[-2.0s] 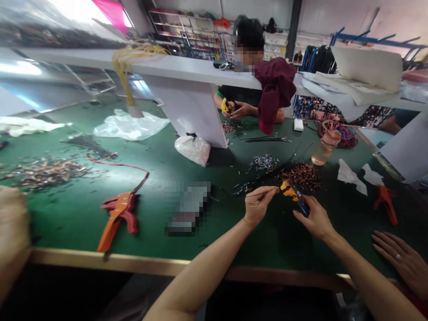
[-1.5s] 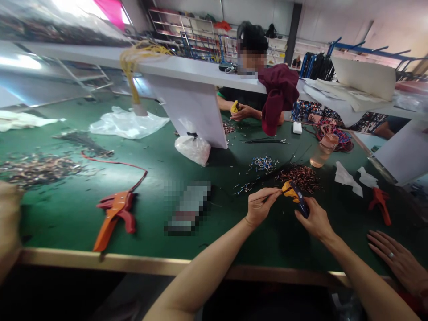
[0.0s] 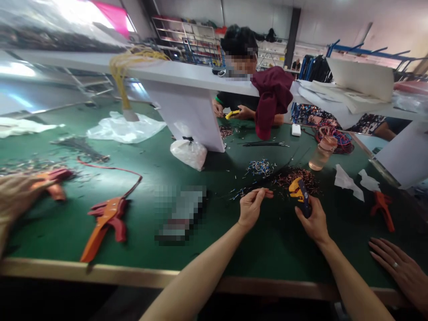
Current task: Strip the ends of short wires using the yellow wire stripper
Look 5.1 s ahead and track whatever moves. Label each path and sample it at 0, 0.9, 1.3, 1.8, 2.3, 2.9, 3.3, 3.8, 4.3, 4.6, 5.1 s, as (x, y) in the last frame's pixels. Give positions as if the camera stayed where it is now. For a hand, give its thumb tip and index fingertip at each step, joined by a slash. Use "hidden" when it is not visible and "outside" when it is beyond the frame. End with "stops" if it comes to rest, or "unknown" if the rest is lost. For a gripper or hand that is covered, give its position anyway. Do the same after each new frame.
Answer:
yellow and blue wire stripper: (301, 193) (305, 192) (309, 193) (314, 199) (319, 195) (310, 197) (309, 198) (310, 198) (313, 199) stops
short black wire: (272, 193) (298, 211) (295, 216) (293, 221) (275, 192) (293, 189) (299, 190) (300, 193) (303, 197) (302, 199) (298, 196)
left hand: (264, 189)/(269, 192) (300, 214)/(301, 220) (297, 213)/(295, 222) (296, 221)/(294, 230) (275, 190)/(276, 192) (294, 189)/(292, 189) (300, 189)/(298, 192) (301, 192)/(300, 195) (306, 197)/(303, 198) (304, 198)/(303, 201) (298, 195)/(299, 200)
right hand: (298, 206)/(303, 197) (298, 207)/(303, 197) (302, 210)/(303, 202) (313, 226)/(294, 204) (308, 212)/(304, 199) (300, 212)/(299, 206) (299, 212)/(298, 206) (300, 210)/(300, 206) (302, 209)/(304, 213) (303, 208)/(303, 213) (305, 210)/(301, 206)

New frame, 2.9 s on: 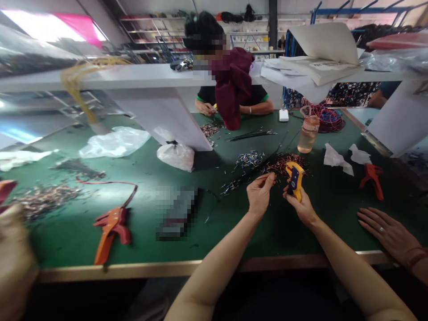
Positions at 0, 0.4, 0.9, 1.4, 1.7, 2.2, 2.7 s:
short black wire: (274, 175) (279, 175) (280, 178) (283, 181) (283, 182) (279, 180) (274, 179)
left hand: (274, 174)/(274, 175) (280, 173)/(280, 176) (281, 176)/(282, 179) (285, 180)/(284, 182) (284, 182)/(285, 184) (279, 179)/(281, 184) (275, 177)/(275, 181)
right hand: (285, 195)/(285, 190) (284, 195)/(285, 190) (285, 194)/(286, 190) (286, 192)/(290, 196) (286, 191)/(289, 196) (288, 193)/(287, 189) (293, 189)/(288, 185)

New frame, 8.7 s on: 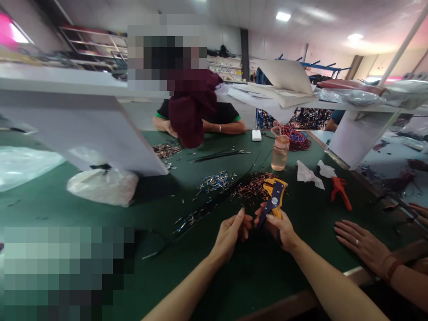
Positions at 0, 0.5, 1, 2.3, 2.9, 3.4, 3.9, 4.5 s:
yellow and blue wire stripper: (274, 198) (266, 204) (261, 207) (258, 213) (254, 218) (246, 222) (246, 223) (252, 221)
short black wire: (245, 212) (242, 209) (217, 198) (224, 201) (224, 202) (224, 203) (227, 204) (231, 204)
left hand: (248, 209)/(252, 220) (241, 207)/(240, 209) (214, 196)/(216, 199) (222, 200)/(225, 203) (223, 200)/(220, 203) (220, 201)/(218, 203) unknown
right hand: (265, 217)/(262, 207) (258, 225)/(256, 215) (259, 227)/(253, 220) (254, 236)/(248, 230) (246, 240)/(250, 239) (243, 245)/(249, 242) (245, 242)/(251, 242) (249, 237)/(258, 239)

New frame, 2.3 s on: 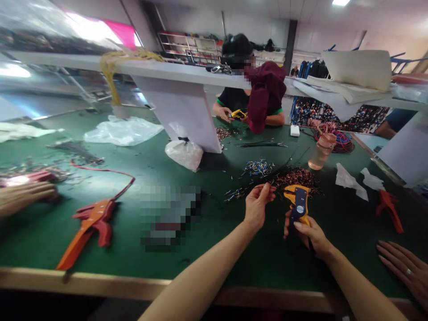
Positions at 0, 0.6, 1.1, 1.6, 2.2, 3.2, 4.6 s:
yellow and blue wire stripper: (299, 204) (294, 208) (284, 209) (284, 210) (289, 210) (301, 195) (301, 197)
short black wire: (271, 185) (271, 186) (266, 187) (269, 188) (274, 189) (279, 191) (282, 192)
right hand: (294, 223)/(286, 216) (287, 224)/(287, 225) (281, 228)/(285, 228) (282, 226)/(286, 228) (285, 223)/(293, 228) (292, 209)/(288, 204) (292, 211)/(290, 206)

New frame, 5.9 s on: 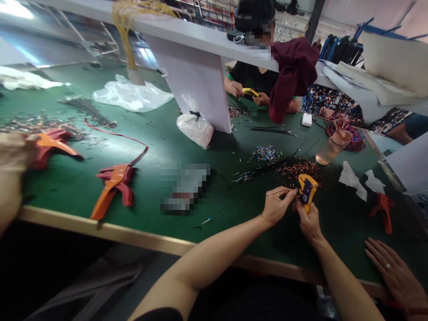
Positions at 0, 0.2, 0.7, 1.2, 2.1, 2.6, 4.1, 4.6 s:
yellow and blue wire stripper: (306, 192) (306, 192) (315, 188) (317, 189) (300, 193) (300, 194) (319, 192) (305, 192)
short black wire: (296, 191) (296, 191) (291, 188) (287, 184) (278, 174) (279, 176) (278, 176) (287, 188)
left hand: (296, 189)/(298, 195) (296, 190)/(298, 196) (293, 187)/(292, 194) (289, 182)/(287, 186) (280, 173)/(278, 178) (280, 174)/(279, 180) (279, 174)/(277, 181) (290, 188)/(286, 192)
right hand: (296, 200)/(296, 204) (298, 199)/(298, 209) (307, 199)/(300, 192) (310, 200)/(303, 194) (299, 208)/(289, 202) (297, 206)/(289, 207) (305, 199)/(301, 195) (297, 202)/(292, 195)

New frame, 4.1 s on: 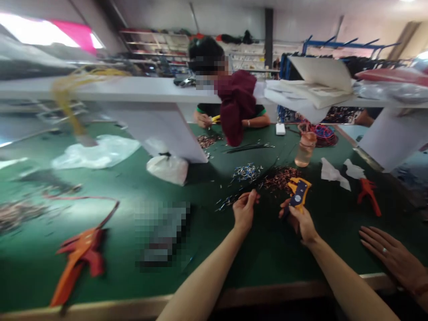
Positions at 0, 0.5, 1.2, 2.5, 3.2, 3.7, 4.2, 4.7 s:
yellow and blue wire stripper: (298, 195) (286, 200) (284, 200) (290, 196) (277, 206) (279, 206) (286, 199) (285, 202)
short black wire: (256, 192) (268, 201) (268, 202) (256, 193) (260, 195) (262, 196) (258, 194) (266, 200)
left hand: (255, 190)/(257, 197) (269, 200)/(268, 205) (270, 202)/(267, 208) (257, 192)/(258, 200) (260, 193)/(260, 203) (262, 194)/(263, 202) (259, 192)/(260, 200) (267, 199)/(267, 208)
right hand: (286, 207)/(284, 204) (278, 213)/(275, 206) (277, 214)/(275, 207) (283, 209)/(280, 204) (275, 221)/(269, 218) (275, 219)/(274, 225) (279, 213)/(277, 213) (277, 216)/(274, 208)

